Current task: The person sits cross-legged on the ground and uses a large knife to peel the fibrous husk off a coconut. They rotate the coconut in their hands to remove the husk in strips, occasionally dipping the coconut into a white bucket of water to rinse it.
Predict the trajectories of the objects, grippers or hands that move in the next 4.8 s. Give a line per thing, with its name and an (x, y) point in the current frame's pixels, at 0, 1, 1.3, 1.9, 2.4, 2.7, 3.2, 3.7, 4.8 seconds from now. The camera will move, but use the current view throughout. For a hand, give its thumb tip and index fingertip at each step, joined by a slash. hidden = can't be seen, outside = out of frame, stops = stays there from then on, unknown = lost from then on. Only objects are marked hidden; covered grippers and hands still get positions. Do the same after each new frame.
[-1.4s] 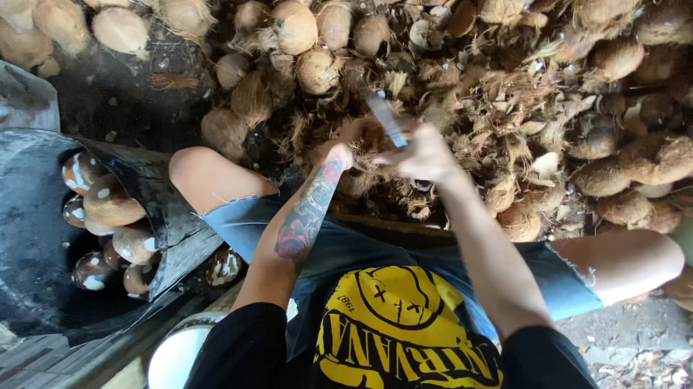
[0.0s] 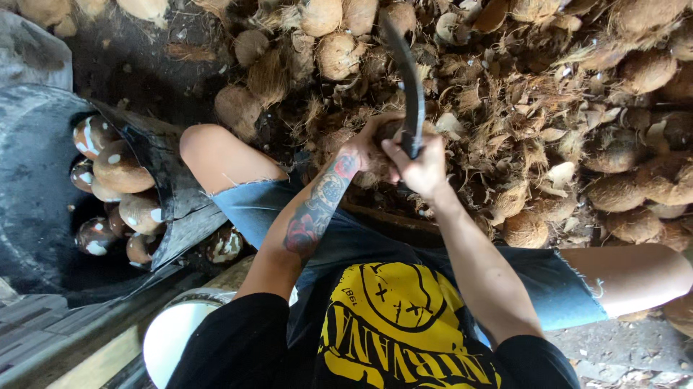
large curved knife: (413, 105) (640, 83) (652, 98) (446, 104) (524, 101) (629, 73) (649, 84) (562, 96) (493, 307)
brown fibrous coconut: (383, 147) (445, 161) (432, 128) (396, 148) (411, 175) (441, 168) (434, 176) (379, 138) (378, 123)
left hand: (405, 127)/(415, 140) (413, 158)/(425, 135) (372, 157)/(398, 154) (417, 123)/(422, 138) (434, 187)/(469, 160) (404, 149)/(412, 143) (410, 158)/(434, 147) (355, 126)/(388, 114) (367, 110)/(359, 114)
right hand: (386, 147)/(390, 158) (629, 48)/(632, 45) (649, 64)/(664, 73) (407, 140)/(407, 153) (464, 153)/(454, 171) (589, 76)/(565, 88) (632, 48)/(643, 49) (490, 153)/(508, 148) (421, 230)/(422, 233)

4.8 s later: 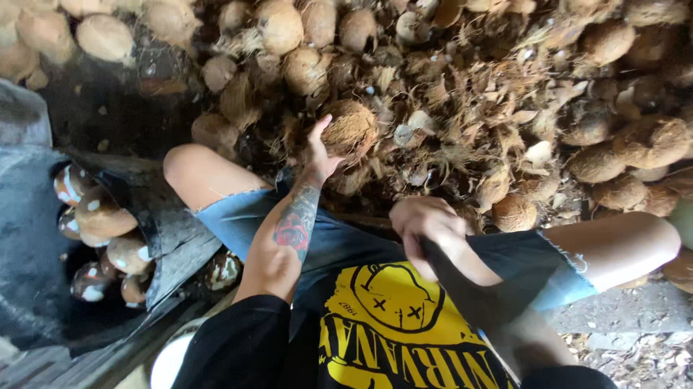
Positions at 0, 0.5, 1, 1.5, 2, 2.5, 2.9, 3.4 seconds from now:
large curved knife: (474, 300) (469, 283) (397, 174) (387, 189) (403, 167) (369, 184) (477, 158) (396, 159)
left hand: (335, 120)/(330, 123) (345, 123)/(337, 113) (341, 104)/(335, 122) (330, 106)/(344, 109) (317, 109)/(343, 110) (324, 106)/(340, 120) (319, 110)/(349, 116) (328, 119)/(344, 125)
right hand: (396, 234)/(398, 237) (393, 224)/(393, 229) (384, 236)/(391, 238) (387, 231)/(397, 241) (400, 211)/(408, 231) (399, 210)/(401, 204) (416, 230)/(423, 241) (414, 216)/(427, 228)

